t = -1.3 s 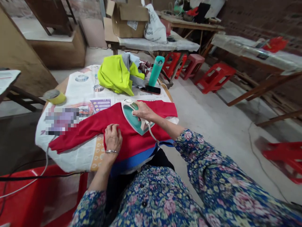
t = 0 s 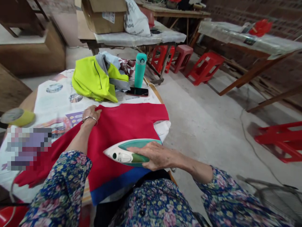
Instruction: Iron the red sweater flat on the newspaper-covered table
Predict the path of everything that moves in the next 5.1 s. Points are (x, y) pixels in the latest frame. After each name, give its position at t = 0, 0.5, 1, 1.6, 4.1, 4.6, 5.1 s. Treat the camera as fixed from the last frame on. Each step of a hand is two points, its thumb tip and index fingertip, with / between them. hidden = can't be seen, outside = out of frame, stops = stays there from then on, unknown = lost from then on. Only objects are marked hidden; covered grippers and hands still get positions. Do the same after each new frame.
teal and white iron: (132, 153) (131, 151) (133, 154) (135, 154) (89, 149) (70, 170) (93, 147)
red sweater with blue hem: (122, 132) (122, 132) (122, 132) (116, 135) (121, 142) (116, 136) (120, 137)
left hand: (100, 109)/(96, 109) (118, 110)/(120, 108) (116, 113)/(120, 108) (57, 169)/(41, 166) (65, 175)/(53, 169) (54, 181)/(40, 180) (47, 182)/(20, 192)
right hand: (142, 165)/(124, 153) (139, 163)/(124, 149) (141, 157)/(126, 148) (140, 155)/(126, 146) (75, 150)/(67, 135) (50, 179)/(40, 162) (78, 147)/(73, 132)

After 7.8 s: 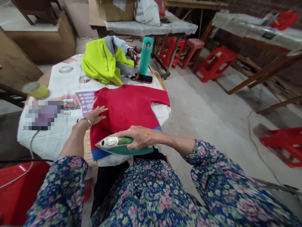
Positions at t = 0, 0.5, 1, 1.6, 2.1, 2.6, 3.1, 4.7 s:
teal and white iron: (124, 144) (111, 135) (138, 146) (143, 125) (143, 122) (143, 123) (142, 123) (143, 132)
red sweater with blue hem: (124, 115) (124, 115) (124, 115) (124, 115) (124, 115) (117, 117) (114, 118) (110, 116)
right hand: (127, 146)/(110, 138) (105, 138)/(96, 132) (139, 147)/(127, 134) (139, 122)/(135, 112) (135, 117)/(134, 111) (136, 119)/(135, 108) (135, 120)/(134, 110) (140, 135)/(133, 122)

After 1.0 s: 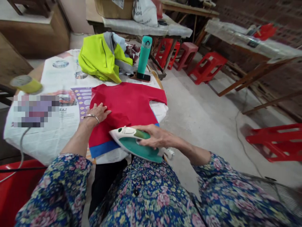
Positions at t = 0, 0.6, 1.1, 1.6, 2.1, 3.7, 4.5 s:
teal and white iron: (137, 143) (142, 123) (142, 119) (141, 121) (141, 121) (142, 129) (128, 107)
red sweater with blue hem: (123, 112) (123, 112) (123, 112) (118, 113) (113, 115) (109, 113) (113, 117)
left hand: (114, 111)/(107, 108) (118, 119)/(103, 107) (118, 118)/(105, 106) (105, 120)/(106, 118) (63, 134)/(37, 121) (120, 95)/(119, 91) (103, 110)/(99, 102)
right hand: (138, 144)/(126, 131) (138, 120)/(134, 110) (135, 115)/(133, 108) (135, 117)/(134, 106) (134, 117)/(133, 107) (140, 132)/(132, 119) (120, 101)/(119, 100)

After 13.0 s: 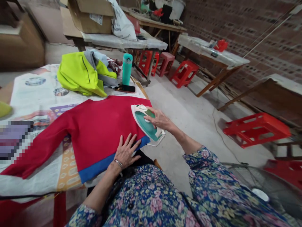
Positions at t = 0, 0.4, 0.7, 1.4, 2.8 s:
teal and white iron: (147, 123) (143, 127) (144, 131) (116, 114) (108, 164)
left hand: (138, 154)/(140, 139) (131, 156)/(132, 143) (120, 162)/(121, 151) (119, 163)/(121, 156) unknown
right hand: (142, 117)/(140, 109) (139, 121)/(136, 113) (140, 128)/(135, 118) (108, 104)/(110, 104) (107, 172)/(93, 160)

